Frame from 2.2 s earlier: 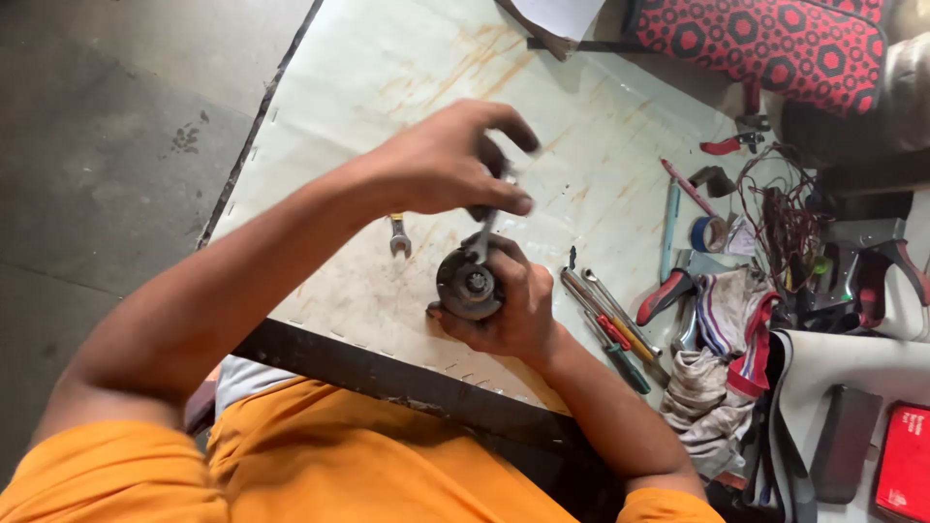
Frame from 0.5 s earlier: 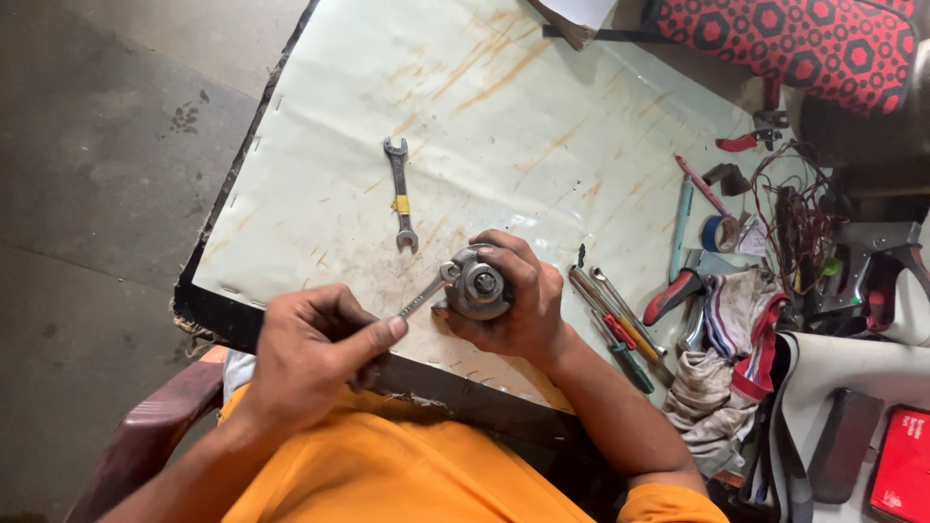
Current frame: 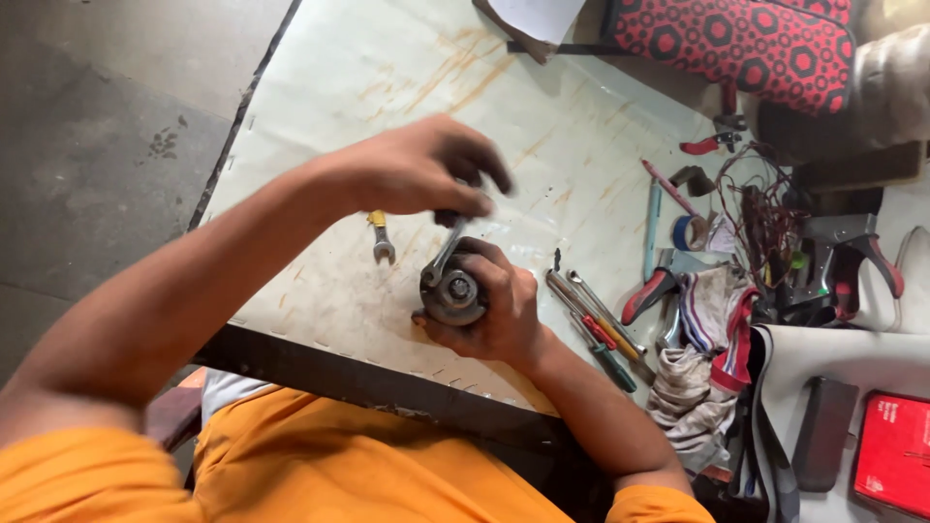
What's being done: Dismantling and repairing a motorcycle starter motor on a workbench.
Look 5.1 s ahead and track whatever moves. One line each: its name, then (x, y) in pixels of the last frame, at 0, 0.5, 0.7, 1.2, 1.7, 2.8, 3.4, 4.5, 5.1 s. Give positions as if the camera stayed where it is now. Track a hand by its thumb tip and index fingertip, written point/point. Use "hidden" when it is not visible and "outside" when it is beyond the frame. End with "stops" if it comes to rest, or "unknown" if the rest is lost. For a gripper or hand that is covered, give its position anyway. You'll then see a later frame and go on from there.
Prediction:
silver open-end wrench: (455, 235) (412, 246) (368, 293) (371, 309) (377, 311) (395, 313) (476, 230) (369, 296) (429, 218)
left hand: (490, 209)/(506, 191) (388, 245)/(383, 249) (346, 308)/(351, 300) (347, 316)/(354, 319) (352, 321)/(357, 326) (389, 329)/(384, 335) (486, 218)/(509, 175) (349, 293)/(328, 312) (430, 198)/(409, 177)

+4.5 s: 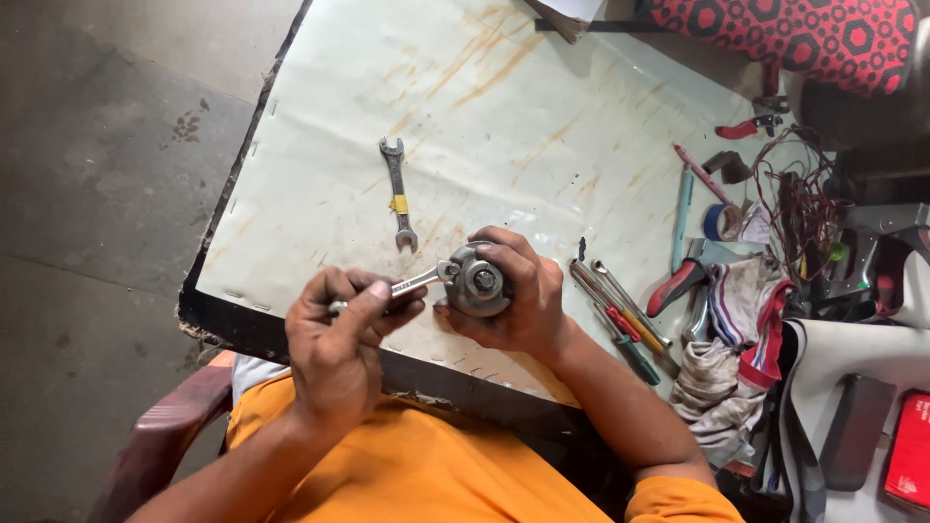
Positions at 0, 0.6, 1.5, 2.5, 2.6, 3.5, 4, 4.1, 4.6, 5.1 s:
silver open-end wrench: (394, 291) (451, 212) (381, 264) (452, 178) (402, 213) (383, 260) (472, 220) (507, 222) (379, 244) (392, 257)
left hand: (374, 287)/(354, 306) (453, 192)/(431, 171) (377, 258)/(337, 245) (458, 173)/(439, 121) (401, 196)/(371, 174) (381, 247)/(345, 237) (482, 203)/(499, 136) (516, 219)/(557, 163) (364, 226)/(333, 211) (380, 237)/(344, 232)

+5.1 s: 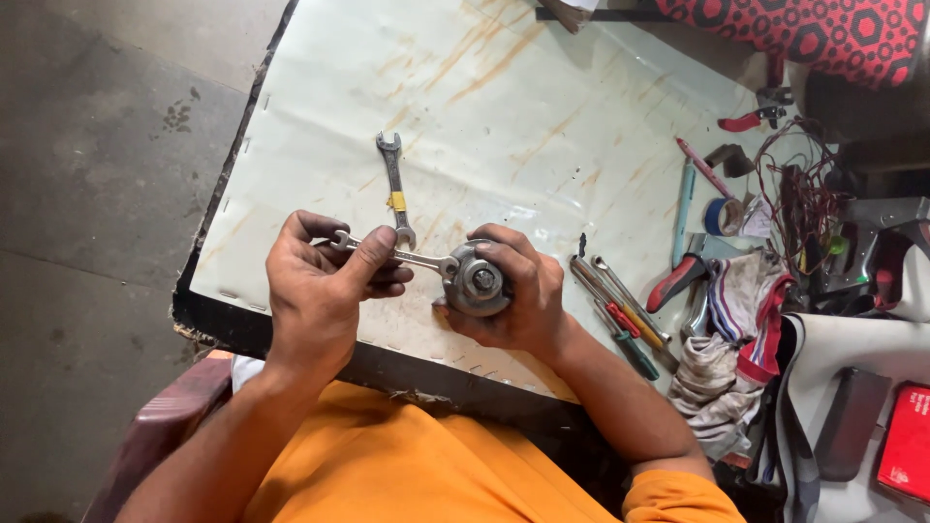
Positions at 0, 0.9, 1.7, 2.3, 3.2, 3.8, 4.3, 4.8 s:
silver open-end wrench: (395, 254) (505, 226) (375, 256) (395, 244) (385, 243) (379, 241) (387, 258) (383, 282)
left hand: (382, 234)/(345, 228) (519, 219)/(545, 188) (354, 239)/(341, 217) (359, 216)/(356, 216) (475, 323)/(494, 280) (339, 203)/(336, 194) (354, 237)/(347, 240) (354, 276)/(341, 285)

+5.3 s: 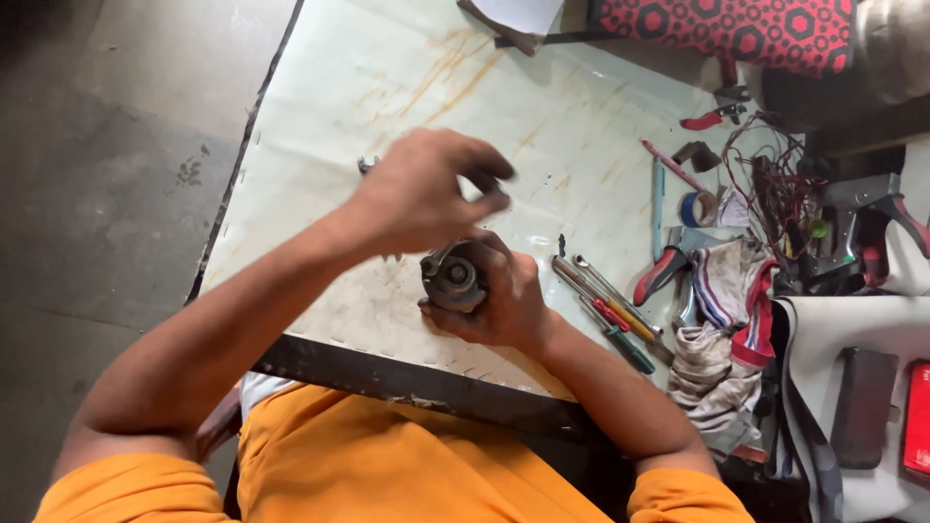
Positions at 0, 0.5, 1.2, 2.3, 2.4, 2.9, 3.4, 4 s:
silver open-end wrench: (465, 228) (398, 209) (361, 284) (389, 313) (387, 298) (464, 229) (378, 299) (376, 298)
left hand: (501, 197)/(505, 167) (407, 219)/(408, 186) (365, 296)/(358, 275) (370, 323)/(381, 319) (369, 308)/(377, 305) (468, 211)/(491, 184) (352, 295)/(334, 300) (348, 294)/(330, 303)

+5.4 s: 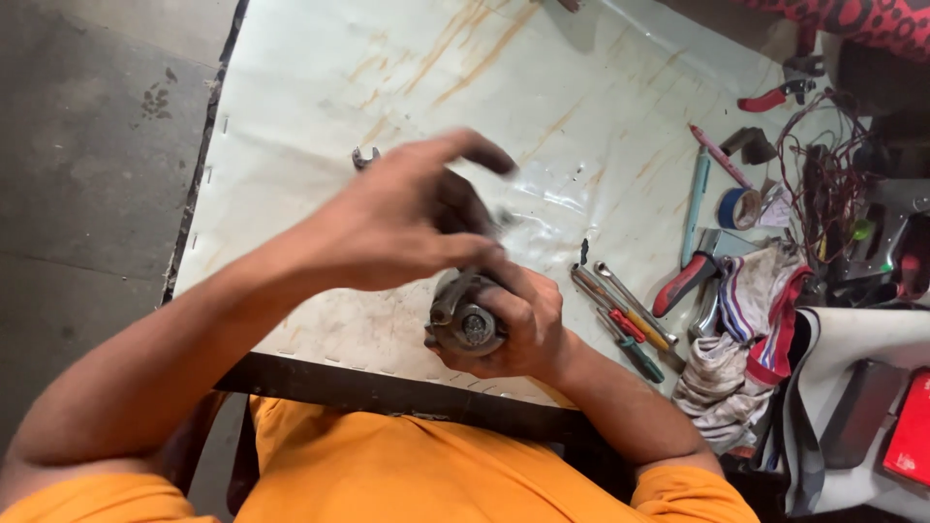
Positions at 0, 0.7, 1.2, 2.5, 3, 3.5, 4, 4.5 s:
silver open-end wrench: (472, 267) (357, 286) (373, 299) (397, 217) (379, 298) (377, 319) (478, 270) (406, 250)
gray metal starter motor: (468, 312) (468, 312) (469, 312) (474, 316) (470, 312) (474, 312) (476, 331) (471, 324)
left hand: (490, 254)/(507, 177) (322, 266)/(295, 264) (337, 285)/(307, 285) (372, 187)/(350, 143) (353, 278)/(324, 263) (357, 310)/(314, 301) (497, 243)/(511, 199) (379, 233)/(343, 223)

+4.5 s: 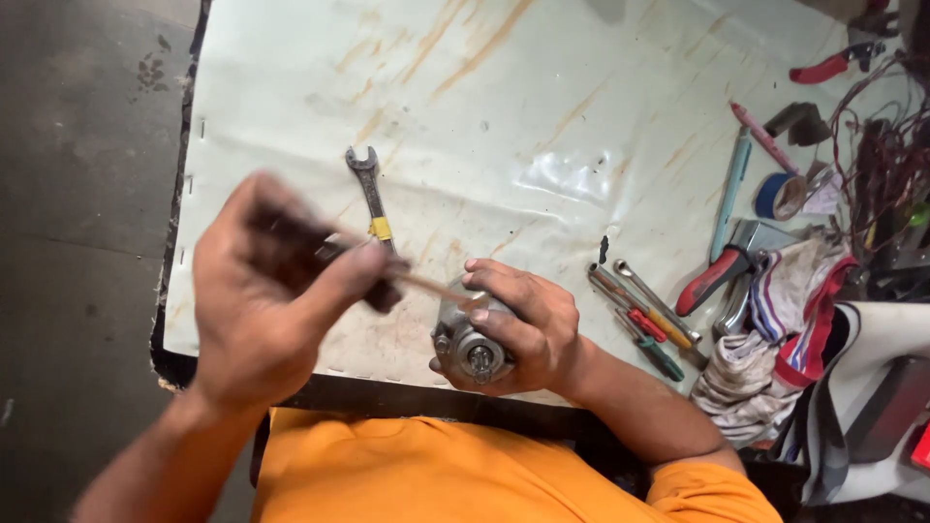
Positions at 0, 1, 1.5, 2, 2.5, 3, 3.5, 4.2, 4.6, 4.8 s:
silver open-end wrench: (400, 273) (378, 323) (492, 299) (379, 296) (385, 308) (377, 330) (380, 348) (480, 291) (489, 308) (378, 286)
left hand: (370, 255)/(329, 244) (335, 306)/(302, 310) (529, 267)/(548, 224) (356, 271)/(353, 233) (346, 285)/(342, 263) (355, 325)/(348, 320) (369, 360)/(359, 368) (506, 265)/(540, 210) (515, 308)/(528, 260) (363, 247)/(350, 219)
right hand: (429, 362)/(477, 311) (431, 351)/(482, 306) (437, 350)/(477, 314) (433, 357)/(479, 311) (432, 350)/(486, 307) (431, 346)/(482, 304) (434, 342)/(483, 304) (433, 352)/(485, 310) (430, 347)/(480, 304) (426, 346)/(475, 304)

